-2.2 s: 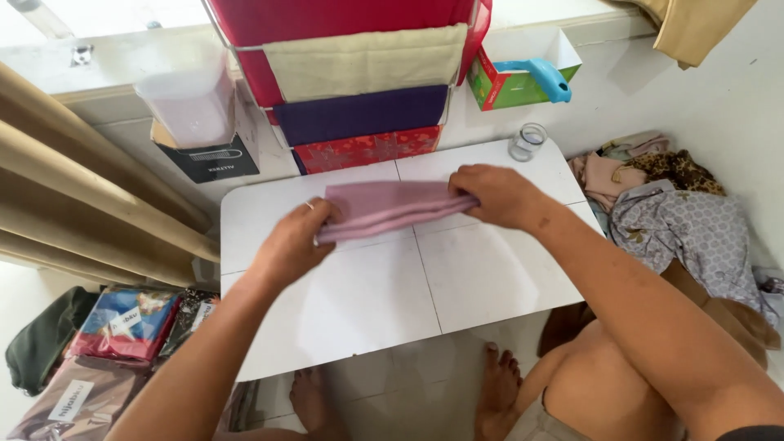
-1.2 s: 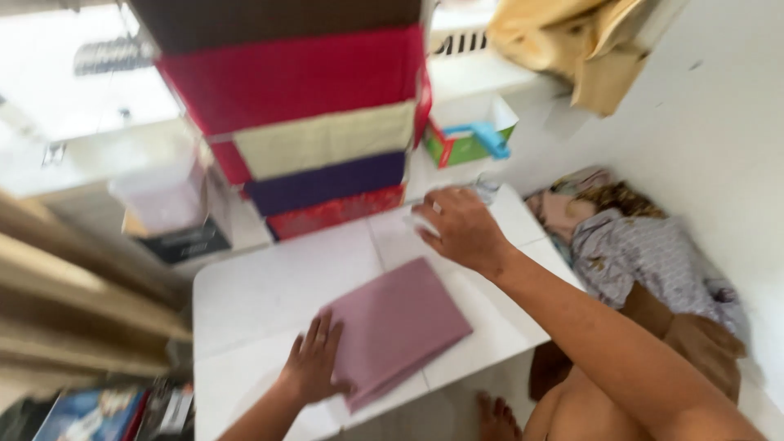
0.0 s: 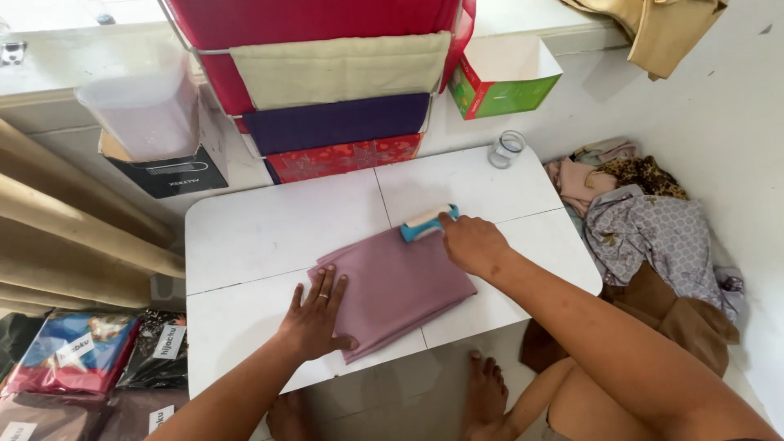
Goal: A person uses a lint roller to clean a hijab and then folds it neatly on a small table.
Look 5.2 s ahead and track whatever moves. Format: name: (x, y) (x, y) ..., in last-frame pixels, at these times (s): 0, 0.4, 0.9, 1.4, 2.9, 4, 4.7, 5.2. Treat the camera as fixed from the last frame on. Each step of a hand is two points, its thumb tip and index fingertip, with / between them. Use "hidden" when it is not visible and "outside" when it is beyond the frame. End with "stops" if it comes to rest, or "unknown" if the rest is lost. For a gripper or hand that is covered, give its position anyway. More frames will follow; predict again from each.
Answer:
blue lint roller: (432, 225) (432, 235) (407, 250) (456, 267) (349, 269) (507, 106) (518, 73) (518, 73)
left hand: (356, 343)/(343, 280) (355, 343)/(343, 279) (352, 345)/(341, 280) (350, 351)/(339, 278) (275, 286)/(284, 275) (323, 280)/(337, 267) (390, 290)/(361, 249) (417, 273)/(394, 241)
right hand: (452, 239)/(448, 227) (450, 242)/(448, 236) (440, 256)/(423, 248) (488, 258)/(461, 255) (369, 256)/(347, 265) (546, 132)/(529, 103) (412, 230)/(415, 191) (437, 262)/(465, 242)

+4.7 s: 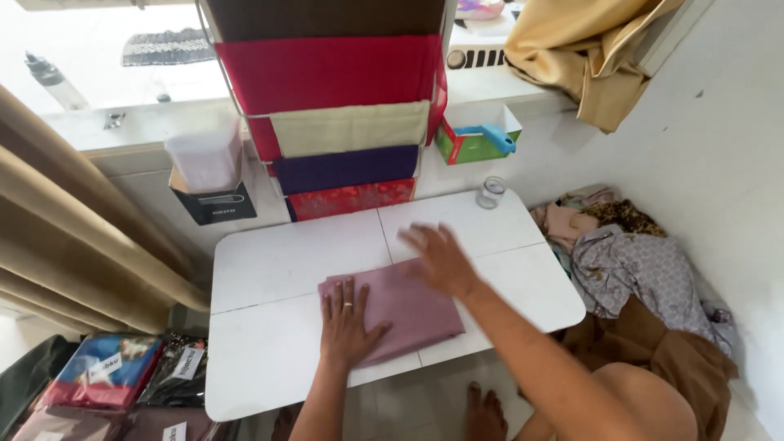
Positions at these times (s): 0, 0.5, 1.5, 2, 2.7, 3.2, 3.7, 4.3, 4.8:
blue lint roller: (485, 134) (485, 134) (485, 134) (485, 134) (470, 129) (404, 280) (409, 286) (439, 305) (430, 322)
left hand: (388, 321)/(363, 284) (411, 304)/(391, 275) (332, 278)/(333, 269) (401, 330)/(387, 294) (412, 345)/(375, 295) (422, 360)/(373, 304) (422, 360)/(373, 304) (399, 337)/(372, 303) (368, 330)/(365, 301)
right hand: (405, 263)/(408, 230) (432, 296)/(457, 279) (369, 308)/(369, 288) (432, 237)/(433, 223) (481, 161)/(481, 135) (426, 288)/(416, 275) (422, 278)/(413, 272) (467, 289)/(452, 287) (451, 313)/(436, 314)

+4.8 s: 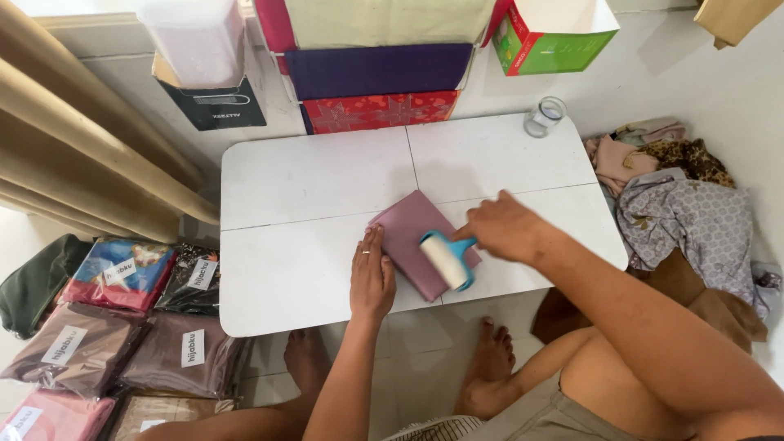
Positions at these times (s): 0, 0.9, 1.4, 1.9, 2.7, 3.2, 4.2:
mauve hijab: (423, 245) (423, 245) (423, 245) (418, 241) (442, 249) (435, 228) (426, 242)
blue lint roller: (452, 257) (385, 217) (399, 204) (564, 14) (572, 34) stops
left hand: (385, 259)/(383, 228) (342, 232)/(343, 223) (348, 233)/(343, 224) (428, 265)/(417, 228) (438, 274)/(447, 259) (398, 258)/(381, 234) (456, 275)/(453, 245)
right hand: (478, 250)/(461, 249) (403, 225)/(396, 215) (427, 209)/(415, 201) (586, 56)/(585, 22) (477, 221)/(449, 199) (473, 219)/(469, 182) (479, 190)/(477, 154)

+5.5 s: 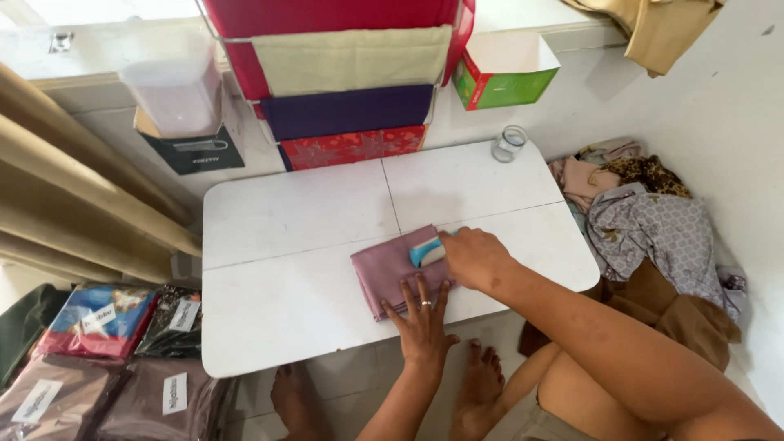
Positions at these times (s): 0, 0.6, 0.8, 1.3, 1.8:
blue lint roller: (431, 251) (391, 248) (373, 253) (423, 252) (429, 259)
left hand: (461, 342)/(446, 282) (459, 339)/(445, 283) (457, 337)/(444, 283) (471, 344)/(453, 293) (417, 296)/(409, 272)
right hand: (459, 256)/(442, 234) (428, 234)/(398, 239) (416, 234)/(381, 245) (453, 232)/(424, 244) (463, 250)/(438, 254)

